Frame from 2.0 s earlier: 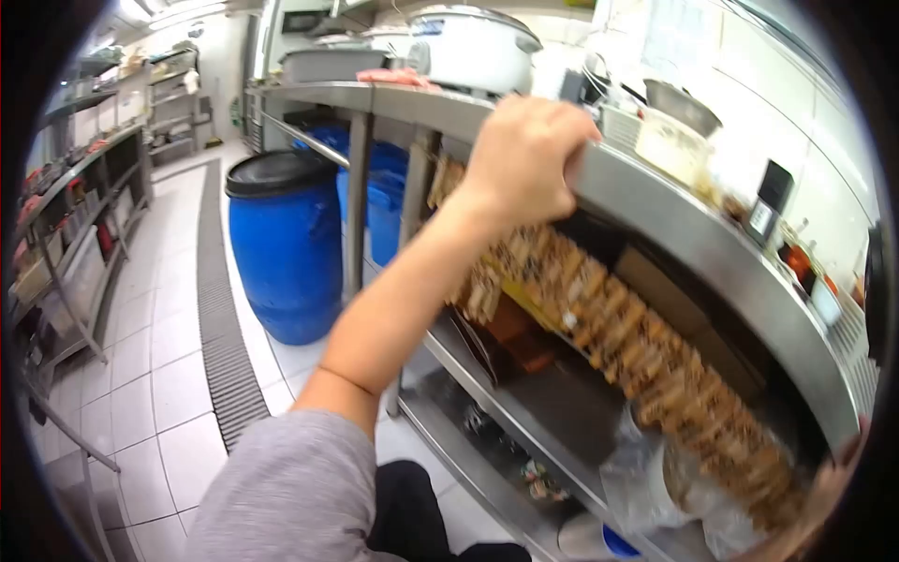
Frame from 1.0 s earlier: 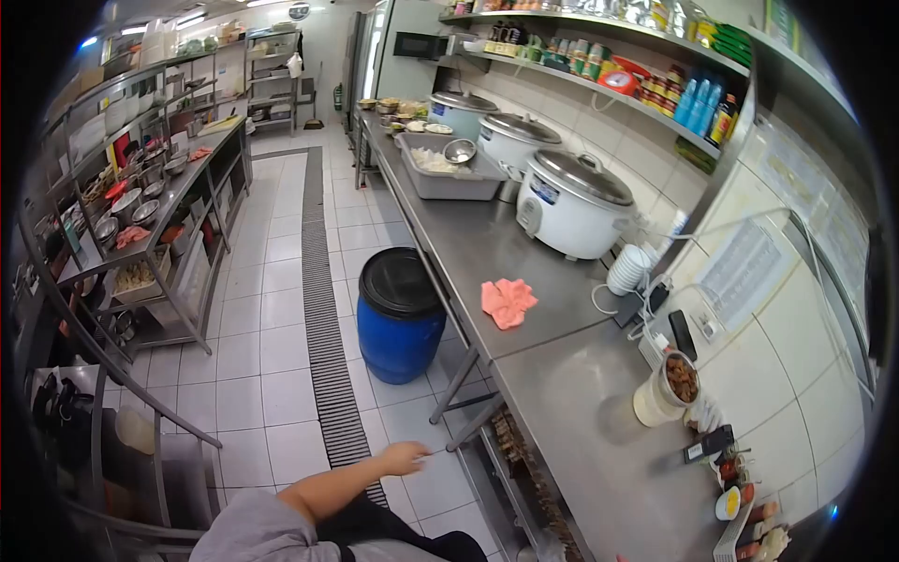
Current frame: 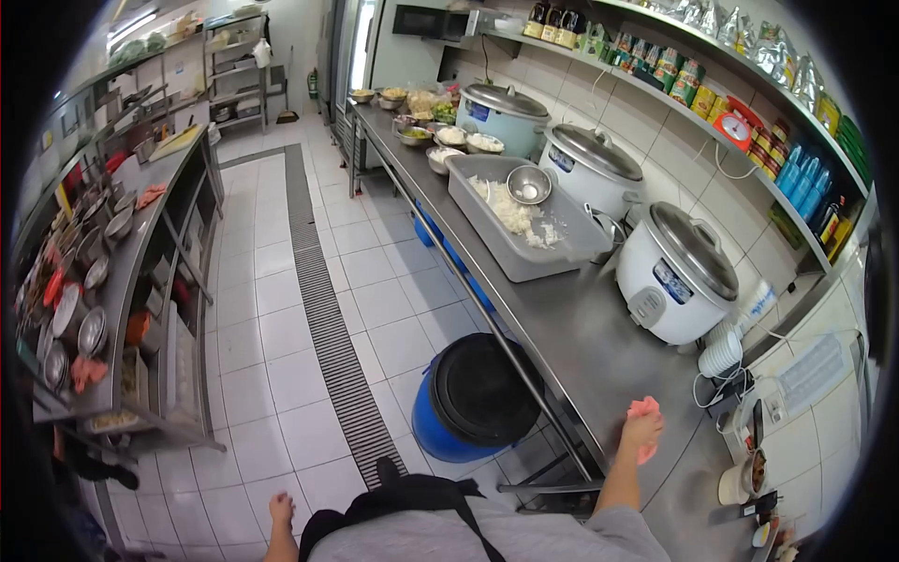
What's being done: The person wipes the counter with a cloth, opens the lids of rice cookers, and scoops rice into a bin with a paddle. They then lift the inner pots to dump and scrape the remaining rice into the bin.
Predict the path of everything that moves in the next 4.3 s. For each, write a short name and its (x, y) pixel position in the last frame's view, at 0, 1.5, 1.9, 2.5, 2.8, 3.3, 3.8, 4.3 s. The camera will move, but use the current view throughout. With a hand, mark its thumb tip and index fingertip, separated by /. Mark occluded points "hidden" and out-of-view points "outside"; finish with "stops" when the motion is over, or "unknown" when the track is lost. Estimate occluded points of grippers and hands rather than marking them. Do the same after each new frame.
pink cloth: (645, 426) (642, 408) stops
steel rice cooker lid: (596, 152) hidden hidden (629, 166) (566, 135) (520, 101) (531, 94) (530, 109)

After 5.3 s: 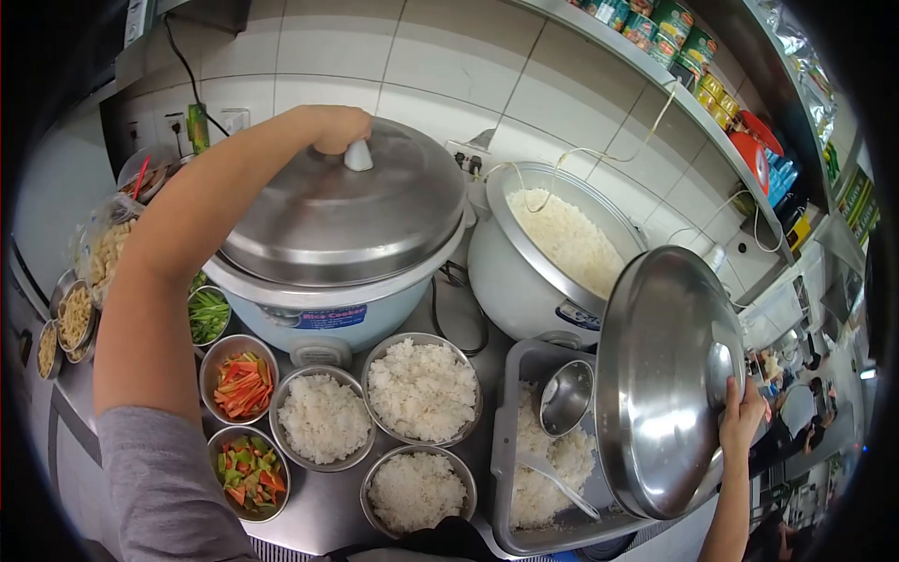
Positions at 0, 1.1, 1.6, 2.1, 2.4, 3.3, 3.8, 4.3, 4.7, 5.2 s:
pink cloth: (708, 445) (708, 445) (708, 445) (708, 445) (708, 445) (708, 445) (708, 445) (708, 445) (708, 445) (697, 413)
steel rice cooker lid: (671, 379) (389, 203) (363, 171) (397, 177) stops
steel rice cooker lid: (344, 200) (289, 226) stops
gray plastic rice bin: (562, 450) (562, 450) (562, 450) (562, 450) (615, 464) (657, 487) (693, 503) (651, 481) (635, 472) (585, 460)
left hand: (334, 144)/(348, 148) (211, 51)/(255, 13) (91, 193)/(112, 152) (353, 449)/(386, 435) (517, 557)/(543, 545) (562, 528)/(550, 539) (636, 559)/(633, 559) (583, 509)/(574, 489) (583, 505)/(564, 486) (557, 505)/(517, 504)
right hand: (734, 377)/(736, 395) (445, 134)/(469, 148) (398, 117)/(418, 130) (610, 352)/(611, 349) (677, 471)/(678, 470) (650, 528)/(652, 525) (688, 527)/(691, 527) (722, 511)/(721, 509) (724, 457)/(730, 450) (701, 418)/(698, 413)

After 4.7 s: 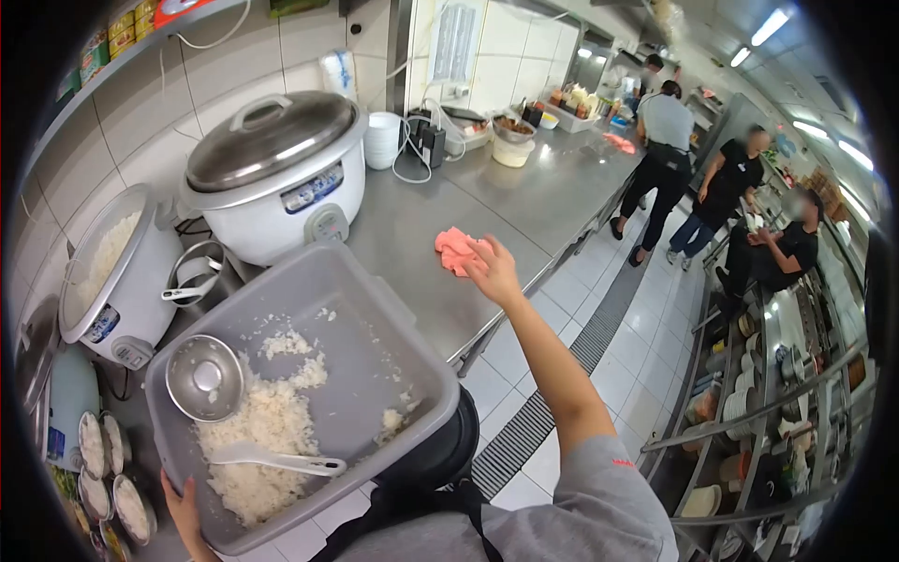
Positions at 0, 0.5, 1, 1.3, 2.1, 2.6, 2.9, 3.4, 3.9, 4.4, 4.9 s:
pink cloth: (458, 250) (422, 230) (580, 269) (572, 335) (455, 342) (245, 414) (245, 414) (245, 414) (314, 341) (159, 396) (252, 342)
gray plastic rice bin: (298, 393) (279, 401) (343, 364) (414, 334) (417, 263) stops
left hand: (187, 480)/(165, 468) (180, 486)/(164, 495) (241, 505)/(237, 508) (319, 423)/(306, 431) (159, 448)/(140, 448) (143, 459)/(132, 466) (156, 470)/(160, 470) (111, 509)/(105, 503) (142, 478)/(139, 475) (151, 501)/(149, 497) (160, 479)/(157, 473)
right hand: (466, 266)/(472, 246) (414, 236)/(417, 231) (576, 256)/(572, 254) (580, 304)/(573, 305) (416, 392)/(392, 362) (156, 411)/(150, 401) (145, 393)/(143, 391) (117, 473)/(110, 465) (293, 333)/(304, 315) (147, 389)/(149, 383) (245, 338)/(246, 321)

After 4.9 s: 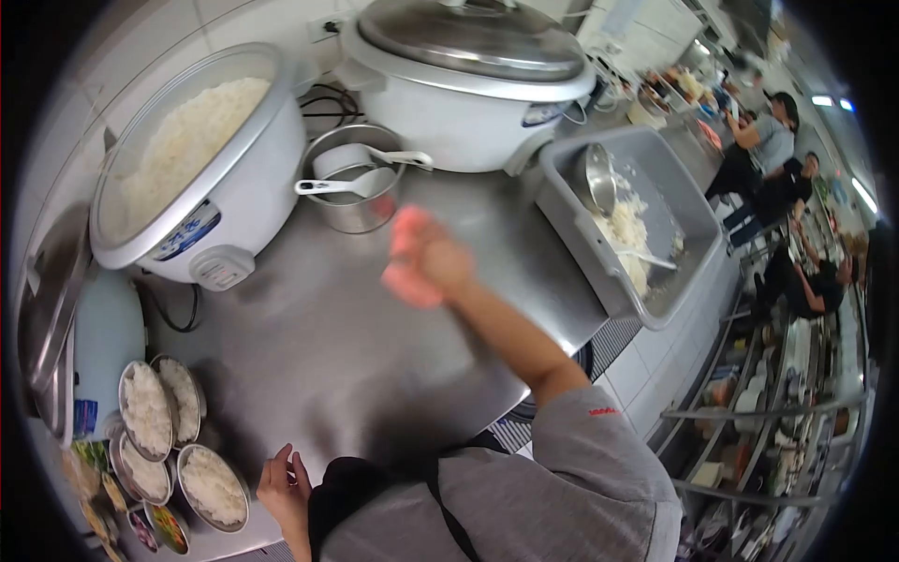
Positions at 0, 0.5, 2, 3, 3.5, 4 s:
pink cloth: (416, 259) (615, 391) (598, 336) (538, 327) stops
steel utensil pot: (353, 180) (353, 180) (353, 180) (362, 192) (436, 219) (504, 210)
white rice cooker body: (218, 211) (218, 211) (218, 211) (218, 211) (233, 198) (233, 205)
left hand: (291, 455)/(287, 448) (340, 421)/(337, 414) (389, 410)/(384, 403) (309, 445)/(310, 464) (167, 227)/(142, 201) (172, 234)/(174, 218)
right hand: (413, 253)/(408, 231) (631, 373)/(627, 370) (591, 343)/(601, 348) (380, 226)/(378, 210) (470, 265)/(473, 257) (535, 254)/(539, 247)

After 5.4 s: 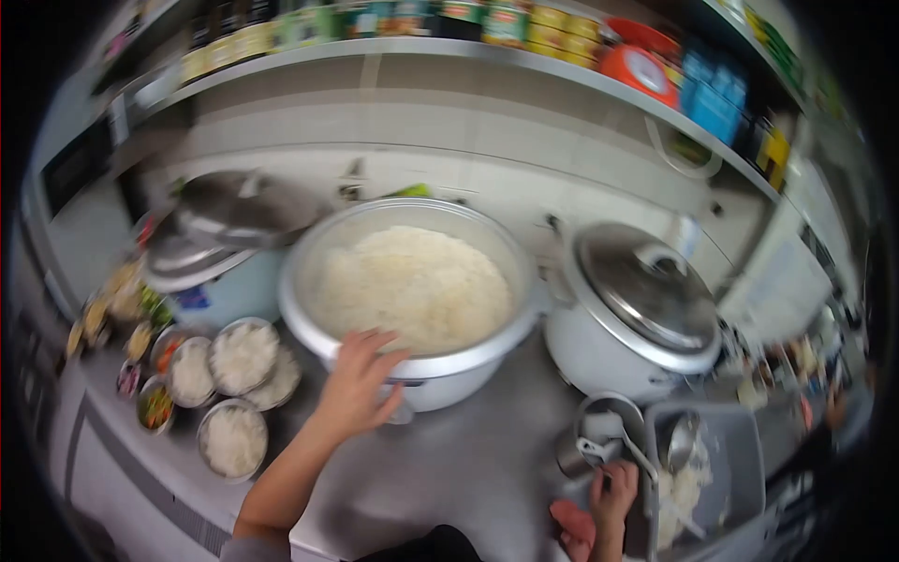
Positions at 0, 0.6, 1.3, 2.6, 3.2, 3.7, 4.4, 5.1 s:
steel rice cooker lid: (246, 208) (246, 208) (246, 208) (246, 208) (239, 207) (226, 190) (220, 210) (239, 217)
left hand: (391, 380)/(402, 360) (367, 467)/(358, 475) (370, 473)/(365, 480) (283, 435)/(279, 429) (254, 191)/(246, 181) (222, 161)/(217, 165) (212, 182)/(200, 186) (239, 191)/(229, 178)
right hand: (601, 473)/(607, 469) (531, 310)/(525, 308) (511, 298)/(504, 292) (554, 346)/(541, 361) (436, 475)/(437, 489) (424, 458)/(422, 476) (410, 468)/(413, 477) (421, 489)/(423, 501)

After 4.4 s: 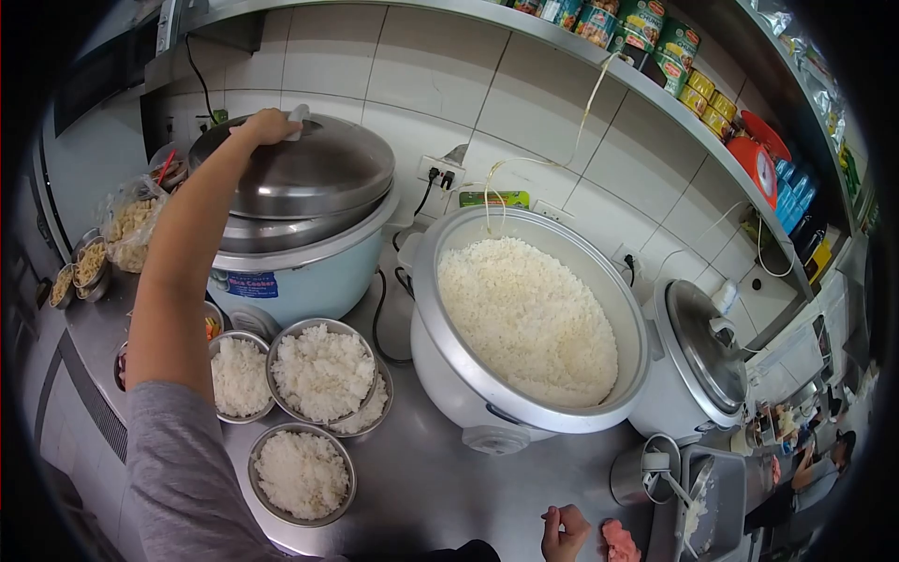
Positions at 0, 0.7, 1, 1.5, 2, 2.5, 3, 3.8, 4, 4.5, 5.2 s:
steel rice cooker lid: (295, 164) (329, 182) (318, 176) stops
inner pot of rice: (528, 318) (528, 318) (528, 318) (528, 318) (530, 321) (601, 277) (673, 508) outside outside (540, 559) (531, 552)
left hand: (298, 126)/(273, 126) (344, 150)/(324, 126) (342, 151)/(315, 136) (434, 238)/(407, 249) (459, 225)/(439, 247) (475, 118)/(471, 160) outside/(599, 552) outside outside (431, 554)/(444, 541) outside
right hand: (551, 508)/(548, 515) (555, 525)/(557, 535) (564, 522)/(561, 532) (664, 359)/(653, 367) (638, 318)/(632, 331) (724, 267)/(711, 276) (805, 441)/(792, 439) outside outside (657, 555)/(658, 547) (682, 490)/(686, 487)

